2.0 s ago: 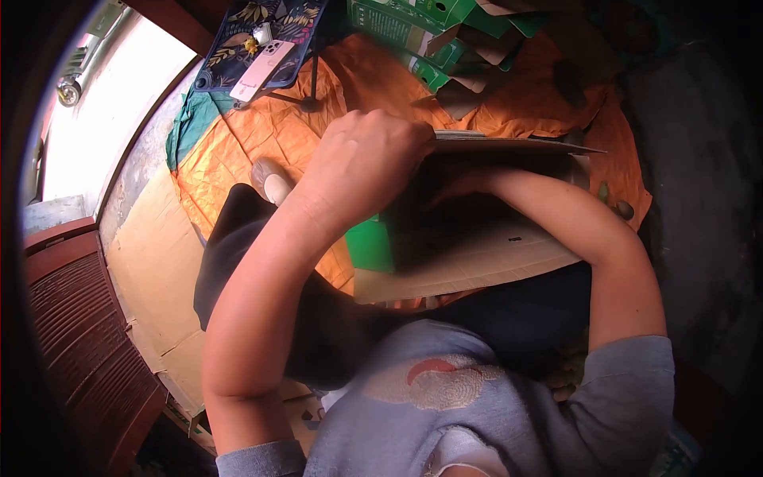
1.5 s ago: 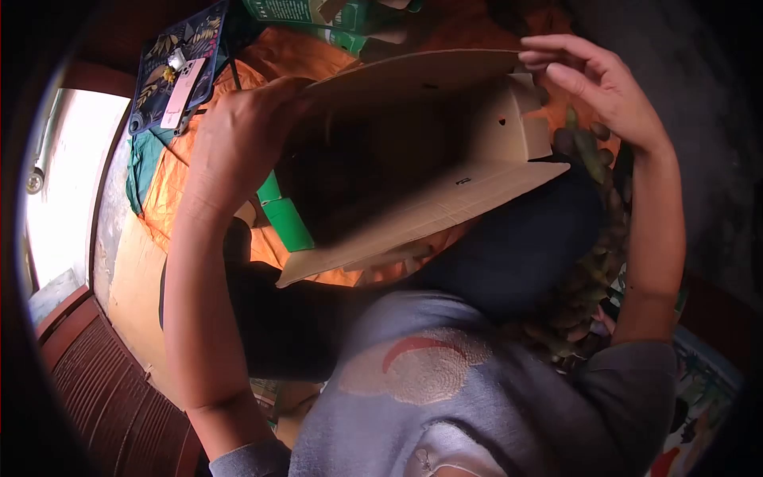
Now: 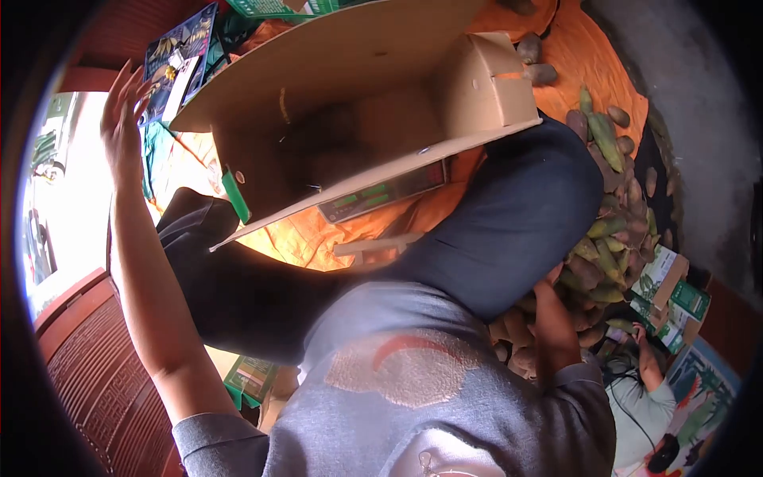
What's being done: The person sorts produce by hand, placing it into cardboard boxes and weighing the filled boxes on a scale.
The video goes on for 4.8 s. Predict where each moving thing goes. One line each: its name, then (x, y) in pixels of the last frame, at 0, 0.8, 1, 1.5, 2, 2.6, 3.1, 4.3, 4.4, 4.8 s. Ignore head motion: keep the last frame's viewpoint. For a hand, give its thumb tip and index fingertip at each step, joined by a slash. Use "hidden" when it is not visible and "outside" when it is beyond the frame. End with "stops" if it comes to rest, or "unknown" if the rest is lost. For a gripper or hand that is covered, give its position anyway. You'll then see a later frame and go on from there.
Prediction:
open green-printed cardboard box: (364, 119) (357, 135) (366, 140) (365, 140) (361, 148) (362, 119) stops
thick green radish: hidden (365, 126) (376, 141) (374, 132) (309, 155) hidden hidden hidden hidden hidden
left hand: (127, 83)/(131, 66) (230, 74)/(233, 64) (232, 76)/(235, 70) (231, 72)/(235, 68) (231, 74)/(236, 64) (169, 48)/(191, 19) (128, 96)/(134, 82) (121, 134)/(122, 118) (119, 115)/(122, 94) (212, 53)/(223, 30)
right hand: (524, 259)/(543, 244) (423, 104)/(391, 79) (419, 132)/(400, 109) (412, 127)/(405, 103) (339, 143)/(328, 119) (625, 194)/(614, 216) (533, 282)/(536, 272) (491, 290)/(506, 275) (500, 284)/(517, 270) (664, 170)/(705, 166)

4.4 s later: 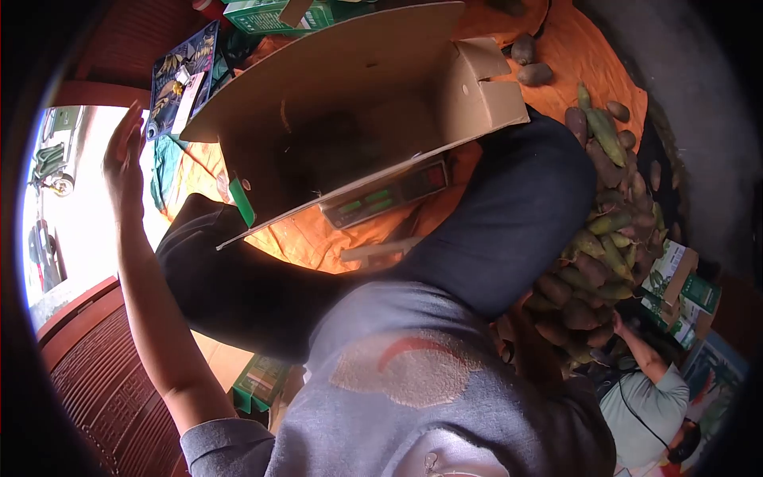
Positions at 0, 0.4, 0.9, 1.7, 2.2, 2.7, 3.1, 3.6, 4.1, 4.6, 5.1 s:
open green-printed cardboard box: (358, 122) (358, 122) (352, 140) (353, 138) (353, 138) (353, 138) (353, 138) (353, 138) (341, 142) (345, 149) (345, 148)
plump brown sweet potato: hidden (660, 148) (358, 113) hidden hidden hidden hidden hidden hidden hidden hidden
small reddish sweet potato: hidden hidden hidden hidden hidden hidden hidden (669, 210) (367, 109) (381, 131) hidden
left hand: (134, 126)/(135, 107) (216, 71)/(225, 50) (235, 89)/(245, 71) (214, 79)/(222, 50) (142, 118)/(146, 105) (125, 159)/(129, 139) (119, 153)/(123, 137) (216, 84)/(223, 64) (219, 100)/(221, 93) stops
right hand: (506, 284)/(522, 270) (653, 152)/(695, 143) (373, 127)/(349, 97) (644, 50)/(652, 23) (542, 294)/(545, 286) (546, 328)/(557, 313) (542, 329)/(554, 317) (657, 210)/(682, 204) (385, 128)/(372, 94) (385, 139)/(391, 128) (393, 144)/(384, 144)

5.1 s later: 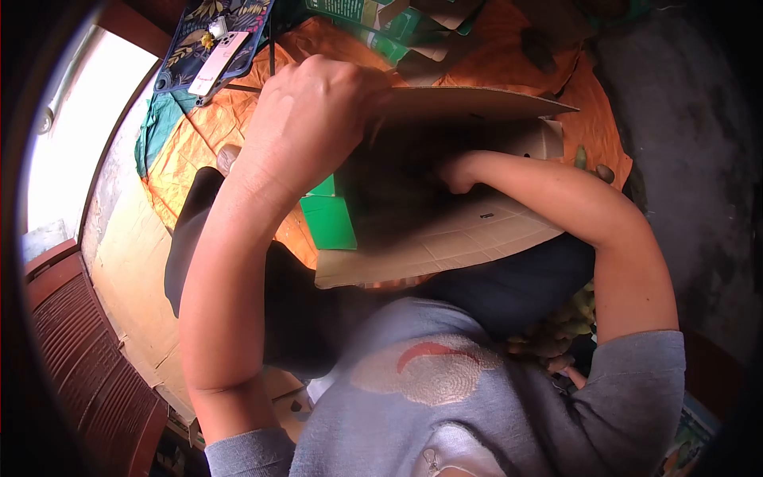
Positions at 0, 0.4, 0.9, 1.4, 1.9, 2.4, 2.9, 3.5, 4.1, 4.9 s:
open green-printed cardboard box: (435, 185) (437, 180) (440, 182) (440, 182) (440, 182) (440, 182) (435, 170) (435, 173) (432, 166) (432, 166)
oval tan sweet potato: hidden hidden hidden hidden hidden (563, 315) (519, 159) (476, 146) (446, 139) (446, 139)
left hand: (366, 95)/(371, 88) (371, 95)/(374, 88) (344, 55)/(351, 31) (200, 91)/(201, 58) (143, 127)/(141, 104) (341, 60)/(352, 31) (380, 97)/(382, 77) (375, 94)/(382, 83) (262, 47)/(273, 31) (210, 67)/(220, 59)
right hand: (452, 183)/(436, 178) (448, 172)/(440, 155) (690, 163)/(665, 175) (529, 327)/(533, 316) (492, 358)/(510, 344) (553, 325)/(575, 319) (543, 197)/(543, 142) (531, 156)/(528, 134) (555, 304)/(553, 312) (496, 346)/(506, 337)

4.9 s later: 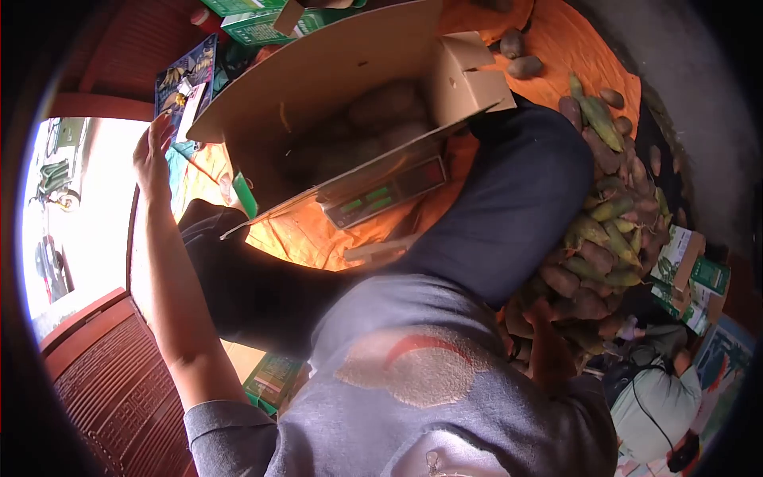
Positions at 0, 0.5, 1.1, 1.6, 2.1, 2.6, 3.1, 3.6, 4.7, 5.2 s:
open green-printed cardboard box: (352, 117) (352, 117) (352, 132) (355, 132) (354, 127) (347, 126) stops
green radish with long thin root: hidden (604, 241) (394, 95) (370, 111) (331, 130) stops
left hand: (153, 124)/(162, 115) (204, 84)/(211, 75) (221, 106)/(224, 99) (223, 105)/(225, 99) (220, 101)/(222, 91) (128, 116)/(156, 101) (144, 121)/(144, 108) (141, 115)/(149, 109) (142, 114)/(153, 104) (147, 114)/(158, 102)
right hand: (527, 315)/(539, 303) (593, 259)/(604, 248) (441, 92)/(414, 56) (387, 112)/(373, 90) outside (569, 198)/(563, 216) (525, 226)/(525, 242) (498, 243)/(501, 256) (492, 252)/(495, 259) (492, 255)/(495, 258)

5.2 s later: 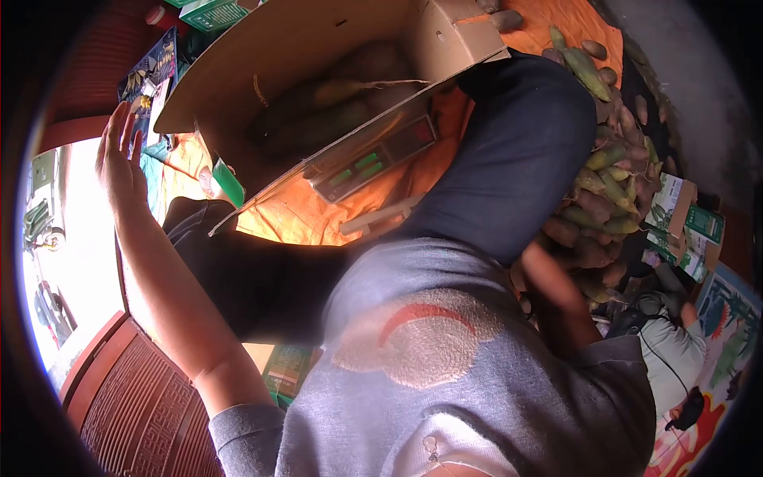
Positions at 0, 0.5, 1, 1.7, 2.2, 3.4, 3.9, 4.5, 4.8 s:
smooth green radish: hidden hidden hidden hidden hidden hidden hidden (659, 76) outside
left hand: (110, 120)/(120, 105) (113, 118)/(123, 103) (114, 118)/(124, 104) (118, 121)/(125, 110) (95, 148)/(102, 135) (82, 264)/(83, 254) (67, 199)/(69, 186) (123, 70)/(138, 51) (181, 94)/(184, 78)
right hand: (492, 210)/(495, 214) (494, 215)/(497, 215) (494, 221)/(496, 218) (504, 283)/(506, 282) (525, 236)/(526, 236) (612, 203)/(622, 198) (605, 200)/(622, 198) (657, 97)/(678, 78) (479, 9)/outside

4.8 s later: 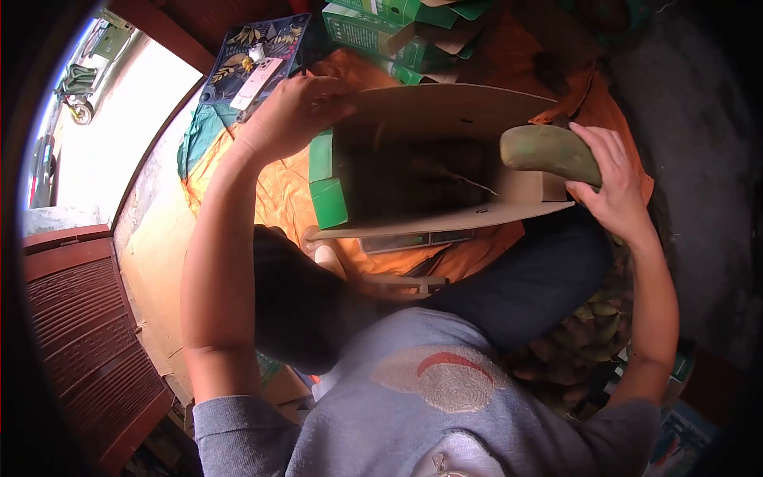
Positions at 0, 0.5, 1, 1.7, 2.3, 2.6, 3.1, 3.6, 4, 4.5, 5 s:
open green-printed cardboard box: (435, 161) (430, 179) (436, 166) (436, 166) (436, 166) (436, 166) (436, 166) (436, 166) (436, 166) (436, 166) (427, 162)
left hand: (348, 109)/(349, 94) (342, 105)/(342, 94) (331, 70)/(341, 58) (306, 57)/(316, 49) (337, 59)/(342, 47) (332, 60)/(339, 50) (359, 92)/(366, 48) (378, 85)/(399, 58) (369, 84)/(385, 52) (362, 79)/(392, 49) (356, 98)/(369, 84)
right hand: (577, 182)/(578, 127) (438, 175)/(413, 134) (620, 145)/(612, 133) (631, 201)/(637, 189) (620, 198)/(618, 189) (619, 197)/(617, 188) (616, 195)/(613, 186) (615, 198)/(612, 187) (614, 198)/(612, 187) (613, 197)/(612, 182) (536, 216)/(526, 201)

